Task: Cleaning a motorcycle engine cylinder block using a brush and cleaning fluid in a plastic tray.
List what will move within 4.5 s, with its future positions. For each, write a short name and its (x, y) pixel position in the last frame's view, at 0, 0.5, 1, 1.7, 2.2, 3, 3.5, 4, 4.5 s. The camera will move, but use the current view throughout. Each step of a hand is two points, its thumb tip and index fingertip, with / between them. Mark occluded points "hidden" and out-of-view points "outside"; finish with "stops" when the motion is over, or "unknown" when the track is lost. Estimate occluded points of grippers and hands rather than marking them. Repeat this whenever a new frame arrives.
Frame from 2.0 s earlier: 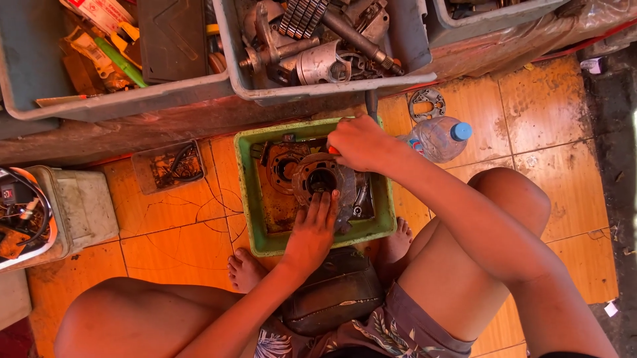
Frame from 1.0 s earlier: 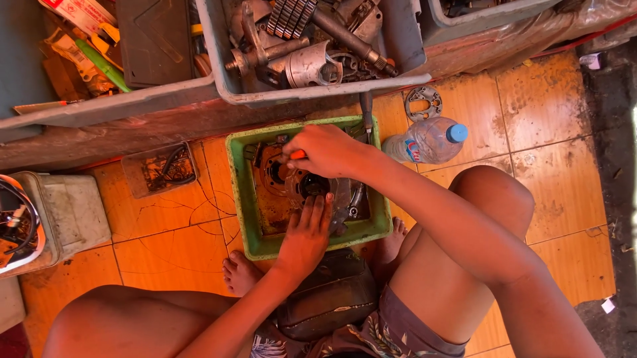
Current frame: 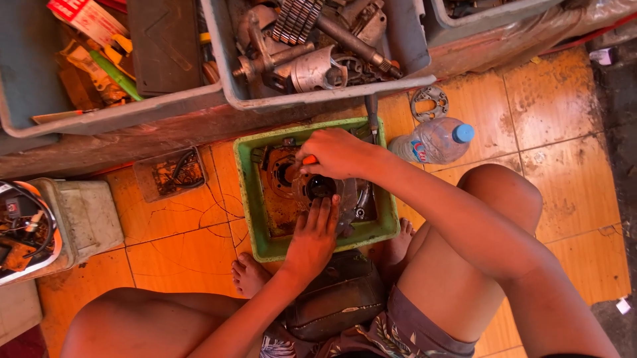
orange-handled paintbrush: (307, 161) (325, 151) (333, 155) (371, 192) (384, 188) (381, 220) (386, 160) (390, 164) (383, 158)
right hand: (299, 166)/(314, 165) (324, 162)/(337, 155) (336, 166)/(349, 162) (371, 203)/(367, 202) (378, 190)/(374, 188) (381, 226)/(378, 221) (383, 163)/(379, 159) (386, 165)/(384, 161) (389, 151)/(387, 151)

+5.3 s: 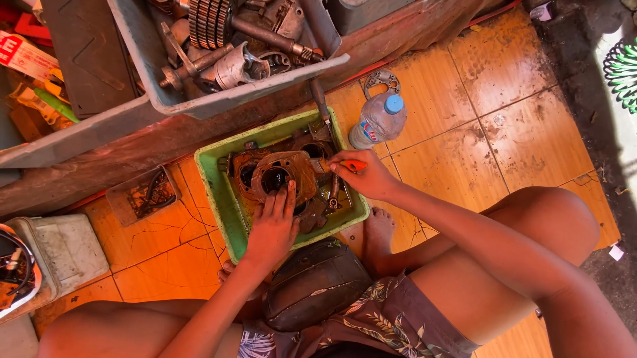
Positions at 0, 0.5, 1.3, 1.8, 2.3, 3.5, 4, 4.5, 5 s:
orange-handled paintbrush: (338, 165) (344, 186) (339, 223) (356, 198) (321, 239) (335, 224) (337, 220) (332, 227) (324, 227)
left hand: (297, 217)/(292, 186) (295, 215)/(291, 185) (292, 210)/(290, 179) (282, 199)/(283, 191) stops
right hand: (334, 163)/(328, 165) (343, 188)/(337, 185) (337, 227)/(330, 226) (352, 196)/(345, 191) (310, 239)/(306, 235) (324, 224)/(320, 219) (330, 219)/(325, 214) (322, 225)/(319, 223) (316, 227)/(309, 224)

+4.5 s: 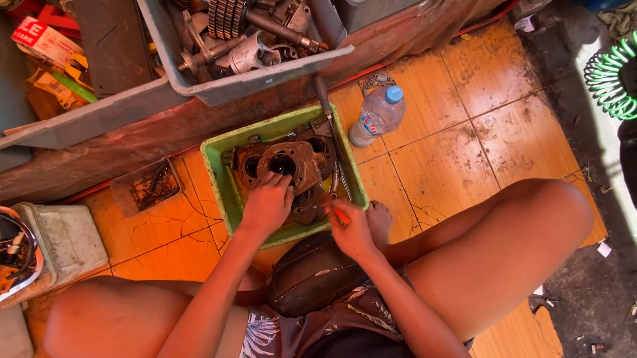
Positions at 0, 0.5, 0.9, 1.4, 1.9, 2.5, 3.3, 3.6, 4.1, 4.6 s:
orange-handled paintbrush: (335, 212) (329, 212) (357, 186) (340, 189) (340, 189) (337, 176) (328, 125) (326, 122) (325, 151) (333, 160)
left hand: (290, 186)/(289, 178) (289, 188)/(290, 178) (284, 191)/(290, 178) (287, 194)/(290, 180) (288, 192)/(290, 180) (290, 191)/(290, 181) (288, 191)/(287, 181) (289, 192)/(288, 181) (290, 197)/(288, 181) (294, 203)/(289, 177)
right hand: (327, 209)/(324, 208) (321, 212)/(314, 208) (352, 189)/(345, 184) (339, 192)/(332, 185) (335, 193)/(338, 181) (330, 176)/(327, 170) (325, 127)/(325, 138) (317, 128)/(321, 136) (322, 151)/(317, 151) (331, 162)/(324, 164)

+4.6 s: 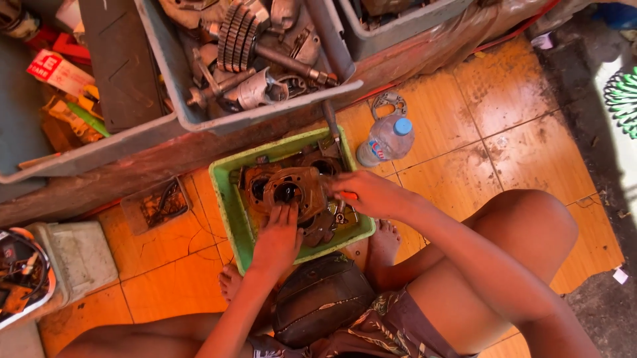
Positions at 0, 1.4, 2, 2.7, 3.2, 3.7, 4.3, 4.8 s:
orange-handled paintbrush: (340, 194) (327, 162) (313, 163) (265, 180) (252, 209) (253, 194) (254, 193) (255, 167)
left hand: (300, 229)/(294, 203) (300, 234)/(300, 202) (300, 234)/(300, 202) (319, 231)/(301, 202) (328, 233)/(318, 207) (326, 235)/(316, 205) (324, 241)/(317, 208) (322, 239)/(314, 208)
right hand: (338, 196)/(331, 197) (319, 167)/(320, 161) (308, 165)/(304, 164) (261, 185)/(260, 182) (257, 214)/(259, 215) (258, 194)/(259, 193) (257, 198)/(260, 195) (258, 170)/(258, 165)

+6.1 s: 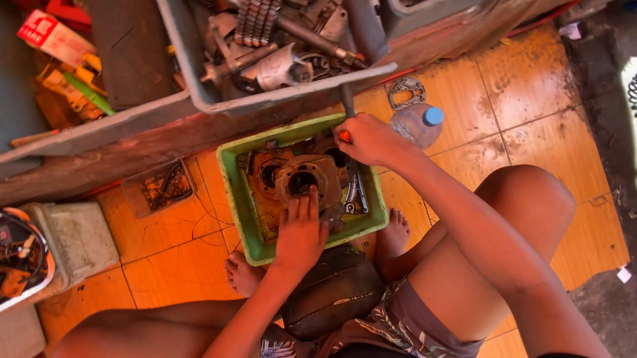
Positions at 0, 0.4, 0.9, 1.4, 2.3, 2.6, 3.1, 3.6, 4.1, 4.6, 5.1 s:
orange-handled paintbrush: (343, 138) (362, 161) (371, 178) (363, 220) (375, 183) (373, 171) (383, 169) (385, 167) (381, 164) stops
right hand: (341, 143)/(342, 141) (356, 160)/(351, 161) (363, 181)/(355, 176) (353, 217)/(359, 215) (371, 185)/(363, 179) (368, 170)/(364, 168) (378, 169)/(376, 167) (385, 162)/(382, 162) (383, 159)/(379, 159) (382, 155)/(381, 156) (381, 154)/(379, 159)

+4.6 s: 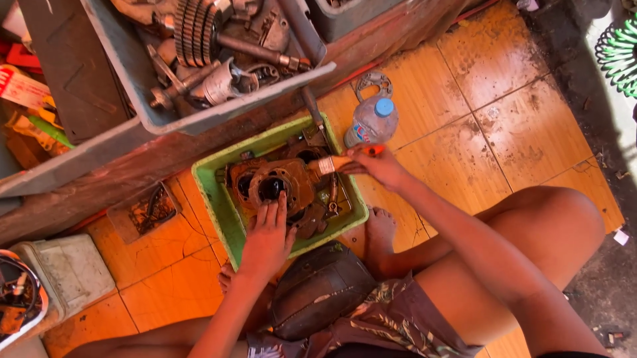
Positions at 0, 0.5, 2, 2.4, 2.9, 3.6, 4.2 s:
orange-handled paintbrush: (344, 160) (344, 161) (344, 211) (343, 238) (347, 216) (325, 242) (333, 229)
left hand: (293, 227)/(283, 194) (293, 228)/(284, 195) (292, 226)/(282, 193) (292, 226)/(284, 192) (292, 228)/(285, 193) (281, 209)/(288, 194) (274, 207)/(285, 192)
right hand: (347, 153)/(348, 154) (346, 152)/(346, 157) (335, 209)/(334, 209) (340, 236)/(332, 234) (343, 222)/(344, 220) (315, 248)/(314, 240) (325, 230)/(323, 224)

